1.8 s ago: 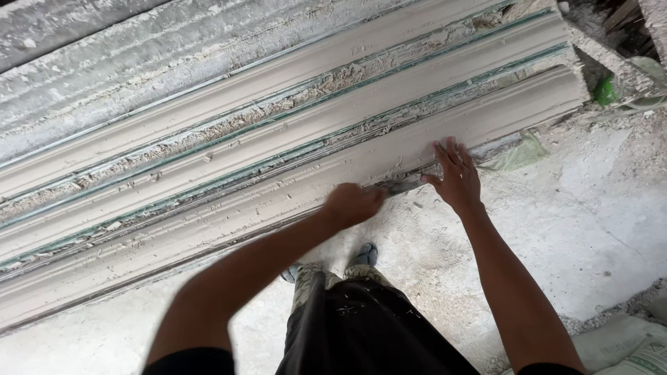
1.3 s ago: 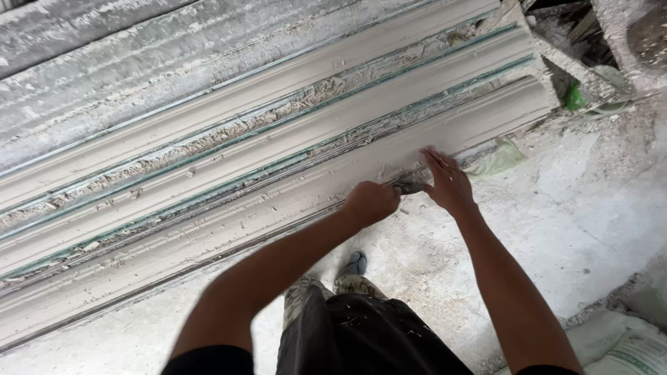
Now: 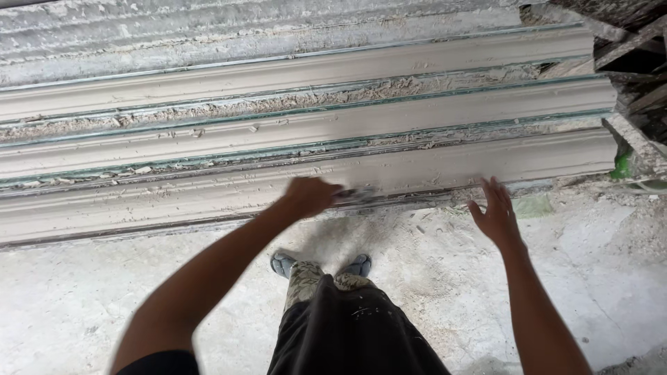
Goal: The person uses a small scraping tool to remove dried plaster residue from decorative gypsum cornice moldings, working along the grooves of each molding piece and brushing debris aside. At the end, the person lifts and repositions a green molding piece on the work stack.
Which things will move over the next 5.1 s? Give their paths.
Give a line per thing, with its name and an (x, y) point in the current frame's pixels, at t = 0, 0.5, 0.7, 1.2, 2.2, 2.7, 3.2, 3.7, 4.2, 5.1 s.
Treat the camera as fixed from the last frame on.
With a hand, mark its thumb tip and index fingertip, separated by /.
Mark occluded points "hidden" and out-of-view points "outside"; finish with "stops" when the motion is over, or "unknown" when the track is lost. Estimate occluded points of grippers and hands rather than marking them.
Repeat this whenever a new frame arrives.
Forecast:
purple-handled metal scraper: (350, 194) (459, 193) (424, 237) (180, 301) outside outside outside outside outside outside
long white plaster cornice strip: (271, 77) (271, 77) (271, 77) (271, 77) (271, 77) (271, 77) (271, 77) (271, 77) (271, 77) (195, 124)
left hand: (341, 200)/(340, 191) (454, 199)/(448, 192) (413, 243)/(410, 234) (200, 300)/(211, 300) outside/(15, 333) outside outside outside outside outside
right hand: (465, 198)/(479, 171) (423, 243)/(429, 229) (408, 247)/(408, 253) (285, 254)/(293, 255) (28, 288)/(29, 283) (1, 217)/(1, 221) outside (45, 211)/(54, 210) (15, 181)/(31, 176) (75, 119)/(76, 131)

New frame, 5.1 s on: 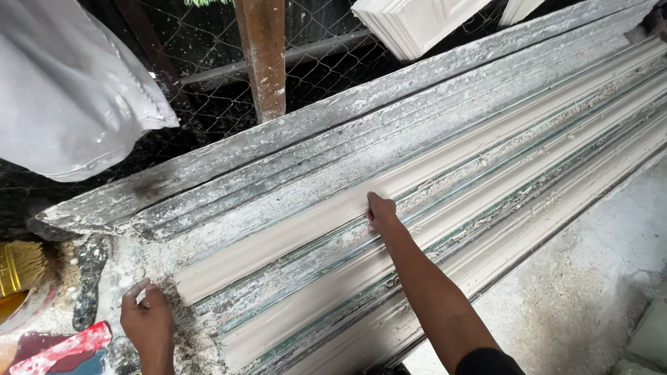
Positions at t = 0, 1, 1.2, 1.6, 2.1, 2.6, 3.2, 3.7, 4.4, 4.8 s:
long white plaster cornice strip: (417, 170) (419, 168) (415, 167) (413, 178) (409, 180) (399, 178) (392, 170) (400, 159) stops
long white plaster cornice strip: (443, 216) (443, 216) (443, 216) (443, 216) (443, 216) (443, 216) (443, 216) (416, 223) (420, 214) (427, 215)
left hand: (152, 287)/(147, 282) (324, 226)/(325, 205) (323, 226)/(324, 203) (322, 231)/(319, 217) (317, 231)/(313, 221) (318, 210)/(306, 202) (307, 235)/(287, 228) (208, 338)/(175, 348) (185, 352)/(175, 341) (282, 292)/(261, 286)
right hand: (368, 189)/(370, 200) (467, 162)/(462, 153) (484, 140)/(489, 129) (497, 127)/(511, 125) (495, 127)/(508, 127) (474, 121)/(489, 117) (455, 179)/(449, 181) (414, 227)/(415, 220) (414, 218)/(415, 222) (406, 210)/(413, 220)

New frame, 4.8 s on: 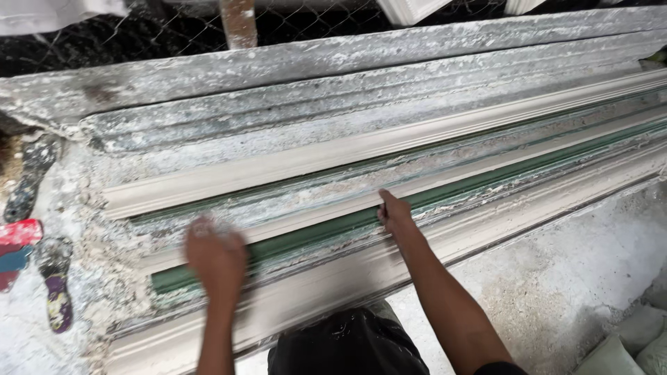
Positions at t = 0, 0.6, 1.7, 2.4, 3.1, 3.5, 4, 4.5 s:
long white plaster cornice strip: (396, 194) (412, 203) (392, 152) (392, 156) (395, 157) (394, 154) (368, 141) (368, 141)
left hand: (231, 234)/(210, 223) (344, 229)/(351, 208) (309, 164)/(303, 159) (306, 162)/(298, 156) (315, 171)/(295, 154) (318, 189)/(295, 151) (391, 232)/(378, 213) (229, 279)/(198, 278)
right hand: (380, 189)/(385, 201) (505, 175)/(503, 178) (500, 108)/(517, 112) (495, 111)/(494, 113) (489, 118)/(487, 117) (489, 119)/(490, 110) (462, 220)/(464, 204) (432, 245)/(430, 255)

